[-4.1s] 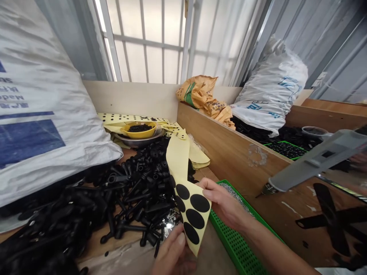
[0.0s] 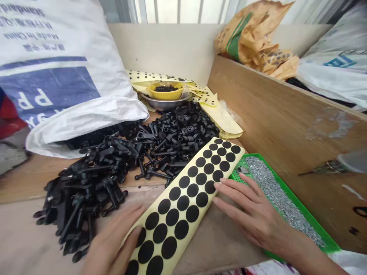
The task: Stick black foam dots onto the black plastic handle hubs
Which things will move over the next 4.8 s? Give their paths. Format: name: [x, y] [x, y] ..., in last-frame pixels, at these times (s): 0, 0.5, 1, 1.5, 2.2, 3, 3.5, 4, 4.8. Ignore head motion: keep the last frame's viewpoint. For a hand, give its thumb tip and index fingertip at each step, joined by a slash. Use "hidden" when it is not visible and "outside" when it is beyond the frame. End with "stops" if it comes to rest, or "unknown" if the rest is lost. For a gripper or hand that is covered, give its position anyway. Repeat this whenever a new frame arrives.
yellow sheet of large black foam dots: [183, 202] [216, 216] [222, 205] [221, 202] [226, 190] [226, 203] [223, 204] [235, 190] [198, 187]
left hand: [138, 235]/[139, 210] [181, 202]/[194, 194] [202, 184]/[198, 186] [207, 181]/[203, 186] [206, 184]/[205, 188] [203, 184]/[206, 190] [207, 193]/[210, 198] [203, 190]/[207, 193] [177, 201]/[181, 201]
right hand: [232, 206]/[210, 202] [251, 214]/[223, 205] [247, 209]/[221, 203] [245, 213]/[221, 206] [232, 217]/[217, 204] [239, 220]/[220, 210] [244, 219]/[221, 211] [238, 222]/[224, 214] [215, 191]/[194, 182]

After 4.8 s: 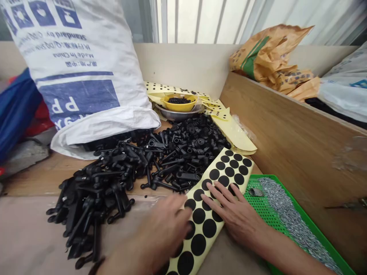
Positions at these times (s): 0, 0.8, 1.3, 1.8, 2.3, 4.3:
yellow sheet of large black foam dots: [206, 202] [210, 205] [209, 209] [211, 207] [215, 203] [211, 211]
left hand: [185, 217]/[188, 217] [152, 270]/[164, 253] outside/[159, 264] outside/[155, 270] outside/[158, 265] [139, 271]/[149, 261]
right hand: [224, 210]/[202, 196] [199, 225]/[190, 225] [166, 243]/[160, 247] [165, 247]/[158, 249] [167, 249]/[160, 253] [230, 229]/[231, 210]

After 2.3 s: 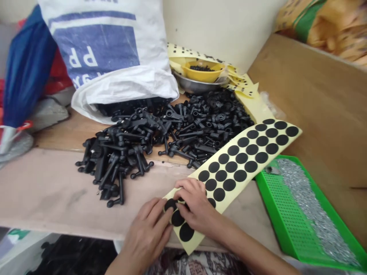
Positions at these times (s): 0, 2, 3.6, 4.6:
yellow sheet of large black foam dots: [232, 170] [226, 174] [201, 164] [209, 173]
left hand: [167, 222]/[173, 211] [159, 213]/[167, 207] [151, 160]/[172, 154] [171, 216]/[167, 225]
right hand: [181, 202]/[175, 203] [245, 191]/[247, 177] [254, 154]/[235, 123] [213, 160]/[204, 160]

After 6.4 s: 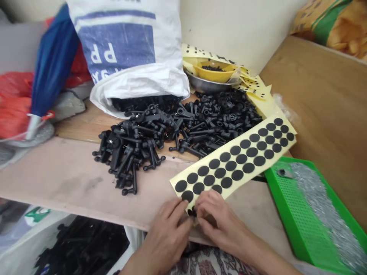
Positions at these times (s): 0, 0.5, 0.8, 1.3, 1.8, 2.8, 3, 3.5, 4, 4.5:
black plastic crank handle: hidden [124, 169] [125, 165] [188, 189] [195, 192] [197, 196] [197, 196] [196, 195] [194, 194] [189, 202]
black foam ring dot: [193, 212] [198, 220] [199, 213] [221, 186] [218, 194] [210, 195] [211, 195] [209, 196] [206, 195] [199, 202]
left hand: [183, 227]/[194, 224] [127, 171]/[122, 165] [127, 162]/[125, 158] [186, 194]/[189, 181] [197, 198]/[202, 185] [195, 193]/[206, 199] [197, 194]/[204, 194] [201, 196]/[204, 187] [196, 195]/[196, 186] [193, 203]/[192, 196]
right hand: [205, 216]/[205, 224] [205, 216]/[209, 223] [205, 209]/[212, 215] [227, 181]/[230, 192] [224, 192]/[227, 199] [214, 194]/[221, 200] [214, 194]/[222, 201] [213, 194]/[218, 199] [215, 191]/[208, 191] [208, 194]/[200, 186]

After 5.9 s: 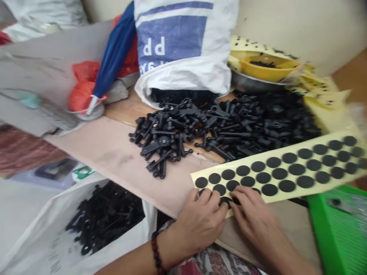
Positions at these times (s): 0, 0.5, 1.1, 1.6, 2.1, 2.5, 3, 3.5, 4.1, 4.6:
yellow sheet of large black foam dots: [278, 172] [273, 167] [289, 166] stops
black plastic crank handle: hidden hidden [160, 154] [208, 193] [196, 188] [209, 193] [209, 198] stops
black foam ring dot: [226, 202] [224, 198] [226, 206] [241, 189] [232, 193] [227, 197] [226, 199] [224, 198] [221, 198] [219, 201]
left hand: [225, 217]/[225, 208] [218, 212]/[224, 206] [162, 154]/[162, 152] [201, 191]/[214, 193] [196, 193]/[196, 177] [216, 199]/[214, 191] [212, 195]/[219, 193] [211, 194]/[215, 191] [216, 195]/[217, 191] [219, 199]/[218, 194]
right hand: [234, 203]/[228, 198] [234, 203]/[235, 212] [235, 207]/[236, 214] [251, 188]/[252, 198] [241, 190]/[243, 200] [239, 196]/[240, 205] [236, 197]/[237, 207] [233, 196]/[237, 207] [230, 196]/[234, 206] [227, 200]/[228, 204]

